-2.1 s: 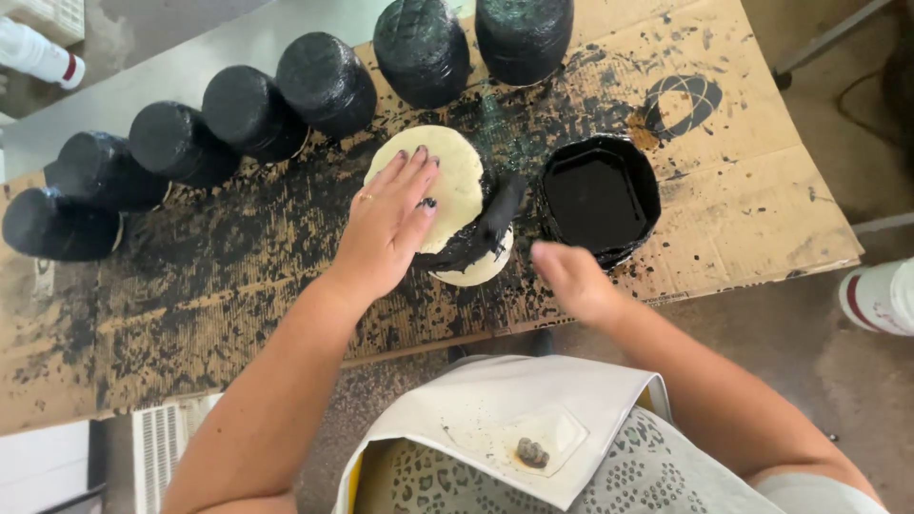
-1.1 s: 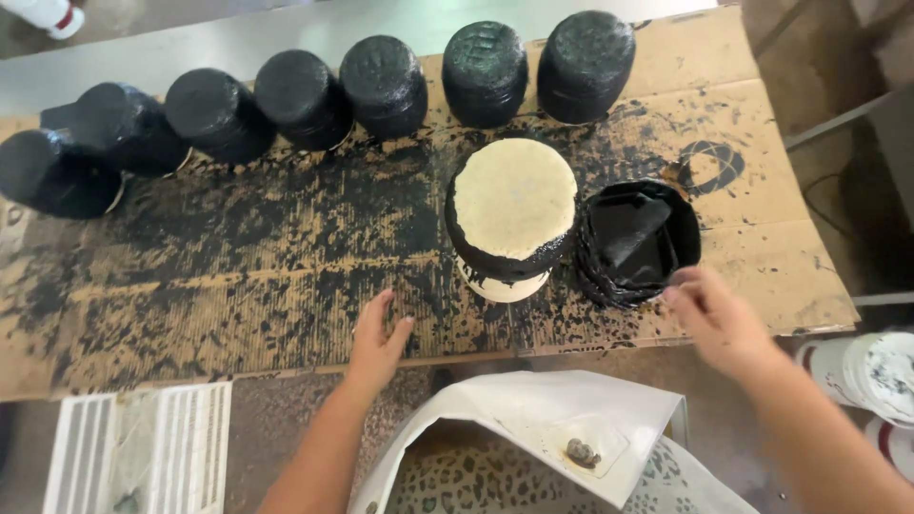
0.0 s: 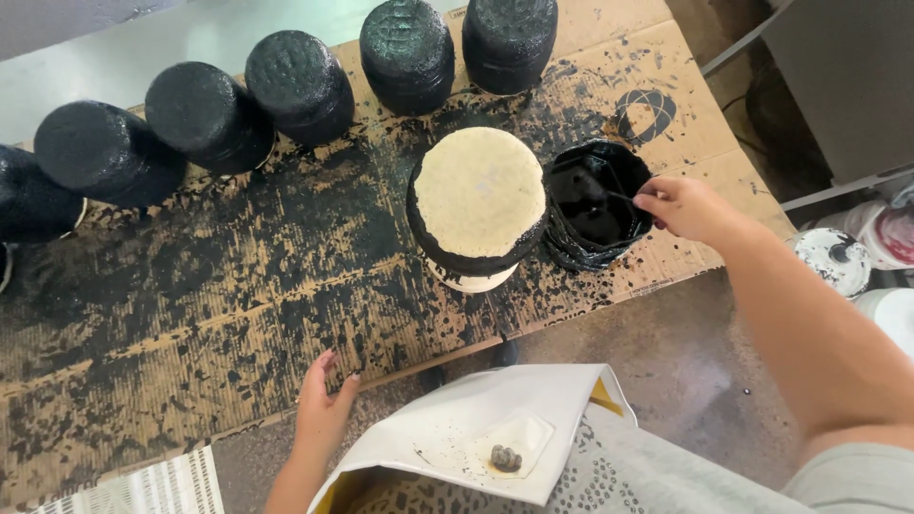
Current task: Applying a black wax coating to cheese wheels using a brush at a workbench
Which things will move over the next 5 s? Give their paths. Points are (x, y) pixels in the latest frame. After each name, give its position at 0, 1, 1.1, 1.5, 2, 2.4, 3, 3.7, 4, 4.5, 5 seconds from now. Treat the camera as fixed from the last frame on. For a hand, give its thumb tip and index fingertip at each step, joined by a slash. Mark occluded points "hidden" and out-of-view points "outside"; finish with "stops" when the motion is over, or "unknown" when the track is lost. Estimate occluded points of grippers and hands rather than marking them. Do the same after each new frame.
small black paint roller: (611, 198) (646, 192) (639, 192) (622, 182) (471, 119) (514, 163) (457, 188) (482, 225) (490, 205) (504, 136) (504, 127)
left hand: (353, 377)/(330, 351) (357, 363)/(337, 335) (358, 359)/(337, 333) (355, 351)/(336, 326) (356, 357)/(340, 331) (350, 360)/(335, 333) (333, 365)/(325, 334) (316, 364)/(308, 331) (317, 366)/(308, 334) (339, 365)/(326, 338) (367, 352)/(349, 328)
right hand: (638, 199)/(638, 210) (654, 222)/(641, 220) (651, 221)/(637, 223) (641, 223)/(624, 221) (529, 168)/(509, 155) (573, 212)/(554, 195) (511, 236)/(496, 197) (577, 327)/(529, 256) (558, 277)/(529, 227) (579, 141)/(568, 128) (575, 129)/(558, 128)

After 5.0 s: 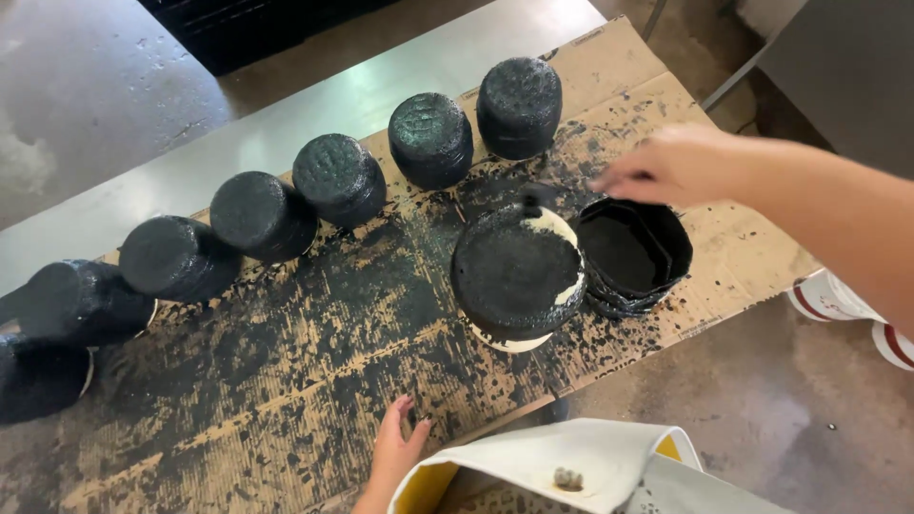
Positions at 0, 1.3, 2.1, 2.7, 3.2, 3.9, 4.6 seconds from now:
small black paint roller: (543, 197) (604, 223) (596, 299) (615, 288) (610, 296) (511, 266) (497, 274)
left hand: (427, 419)/(407, 396) (440, 413)/(422, 385) (419, 418)/(405, 389) (407, 428)/(396, 398) (411, 431)/(401, 402) (416, 425)/(409, 394) (401, 429)/(395, 400)
right hand: (612, 193)/(593, 192) (653, 264)/(636, 241) (648, 358)/(640, 338) (667, 355)/(660, 334) (656, 361)/(651, 338) (593, 356)/(543, 298) (570, 316)/(579, 282)

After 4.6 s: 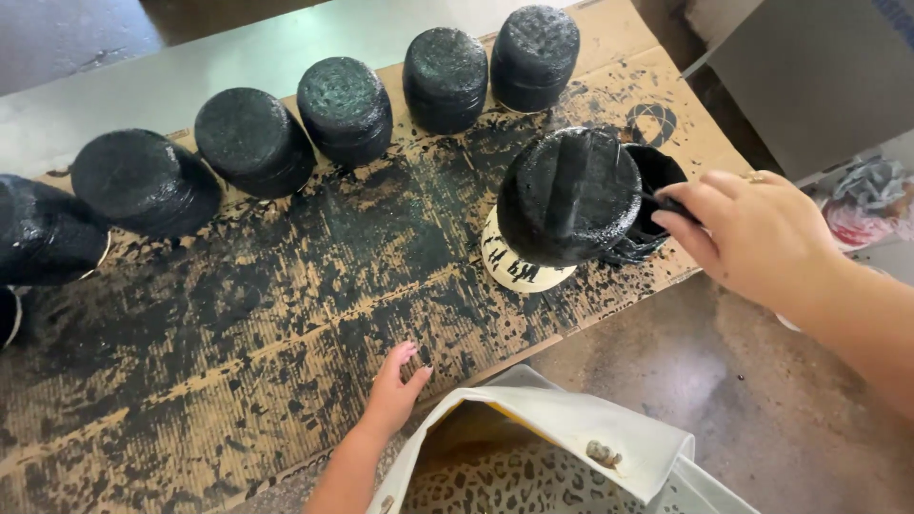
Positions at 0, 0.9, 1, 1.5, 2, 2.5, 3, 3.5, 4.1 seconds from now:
small black paint roller: (580, 186) (524, 154) (556, 136) (556, 190) (567, 241) (644, 200) (657, 193) (651, 242) (641, 252)
left hand: (428, 366)/(412, 342) (435, 359)/(416, 339) (437, 354)/(419, 334) (453, 348)/(434, 327) (454, 357)/(436, 333) (457, 356)/(438, 333) (465, 354)/(448, 331) (472, 346)/(451, 328) (476, 244)/(484, 245)
right hand: (662, 220)/(667, 190) (565, 124)/(619, 116) (607, 107)/(654, 105) (610, 172)/(658, 158) (615, 246)/(668, 241) (711, 194)/(755, 223) (710, 202)/(740, 224) (662, 258)/(659, 284) (658, 275)/(657, 279)

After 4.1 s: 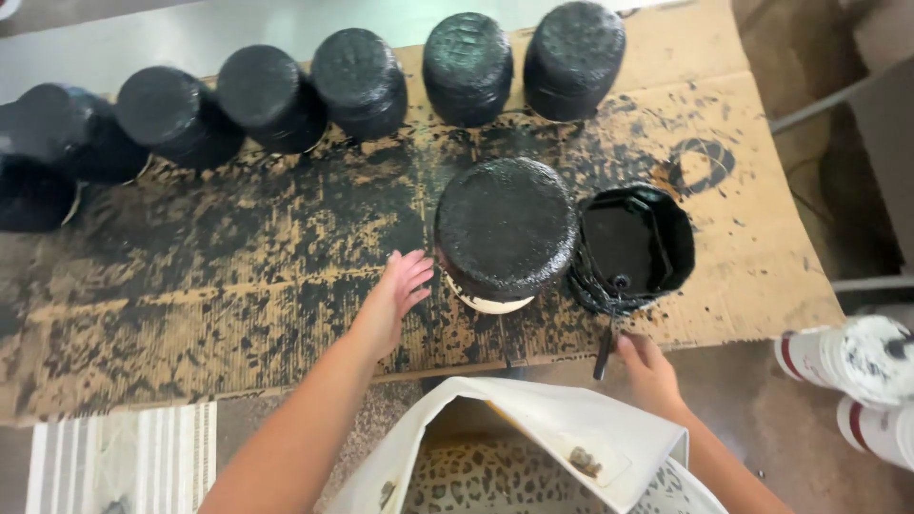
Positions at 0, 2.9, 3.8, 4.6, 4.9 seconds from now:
cheese wheel with black coating: (506, 228) (439, 278) (117, 301) outside outside
left hand: (389, 254)/(421, 254) (285, 263)/(372, 260) (5, 303)/(83, 295) outside outside
right hand: (622, 338)/(628, 340) (507, 282)/(483, 267) (184, 279)/(181, 276) (36, 244)/(71, 252) (38, 224)/(95, 218)

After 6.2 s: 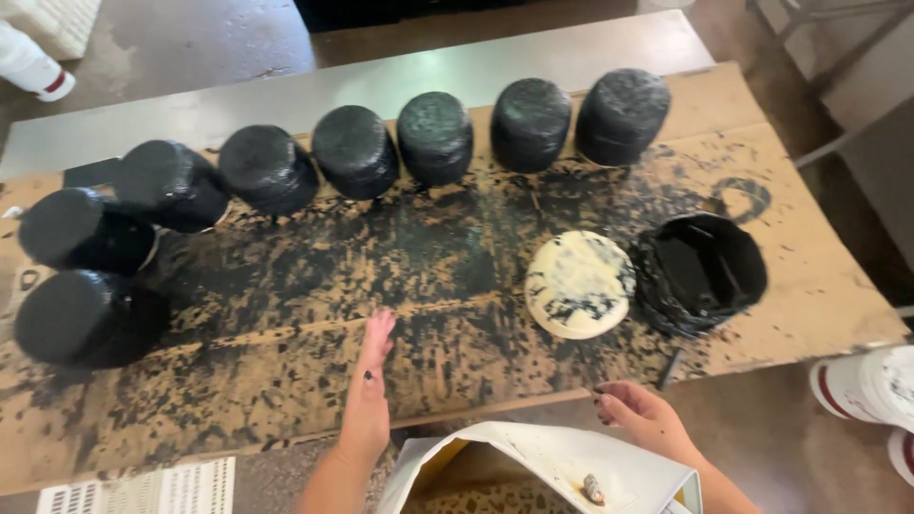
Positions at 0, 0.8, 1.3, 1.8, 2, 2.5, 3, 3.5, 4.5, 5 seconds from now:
pale yellow cheese wheel: hidden hidden outside outside outside outside outside outside outside (656, 420)
left hand: (398, 337)/(397, 305) (476, 381)/(494, 372) (521, 471)/(506, 442) outside outside outside outside outside outside (635, 422)/(596, 368)
right hand: (607, 398)/(598, 388) (648, 408)/(647, 396) (599, 325)/(598, 280) (559, 382)/(535, 344) outside outside outside outside outside (717, 440)/(705, 393)

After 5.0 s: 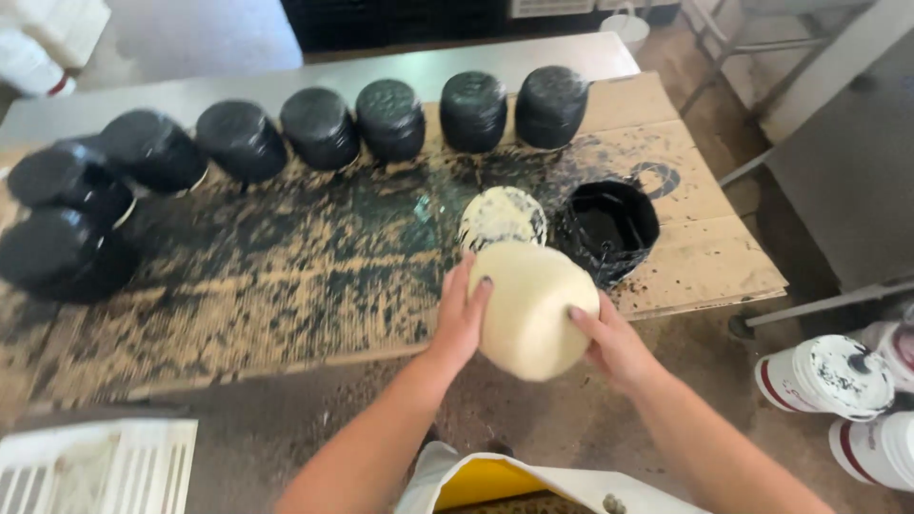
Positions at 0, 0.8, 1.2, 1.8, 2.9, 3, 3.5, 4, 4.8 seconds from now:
small black paint roller: (600, 271) (600, 271) (604, 285) (642, 230) (603, 233) (599, 222) (647, 211) (637, 222) (547, 171)
pale yellow cheese wheel: (533, 310) (513, 200) (515, 187) (514, 179) stops
left hand: (494, 282)/(477, 256) (457, 186)/(454, 174) (495, 243)/(532, 170) (533, 228)/(526, 164) (545, 219)/(528, 159) (547, 219)/(527, 160) (544, 221)/(525, 162) (543, 220)/(525, 160) (537, 214)/(512, 144)
right hand: (569, 309)/(571, 285) (591, 288)/(610, 299) (595, 303)/(597, 317) (658, 256)/(651, 266) (637, 253)/(634, 257) (627, 244)/(627, 246) (673, 244)/(666, 234) (669, 248)/(664, 244) (592, 193)/(575, 191)

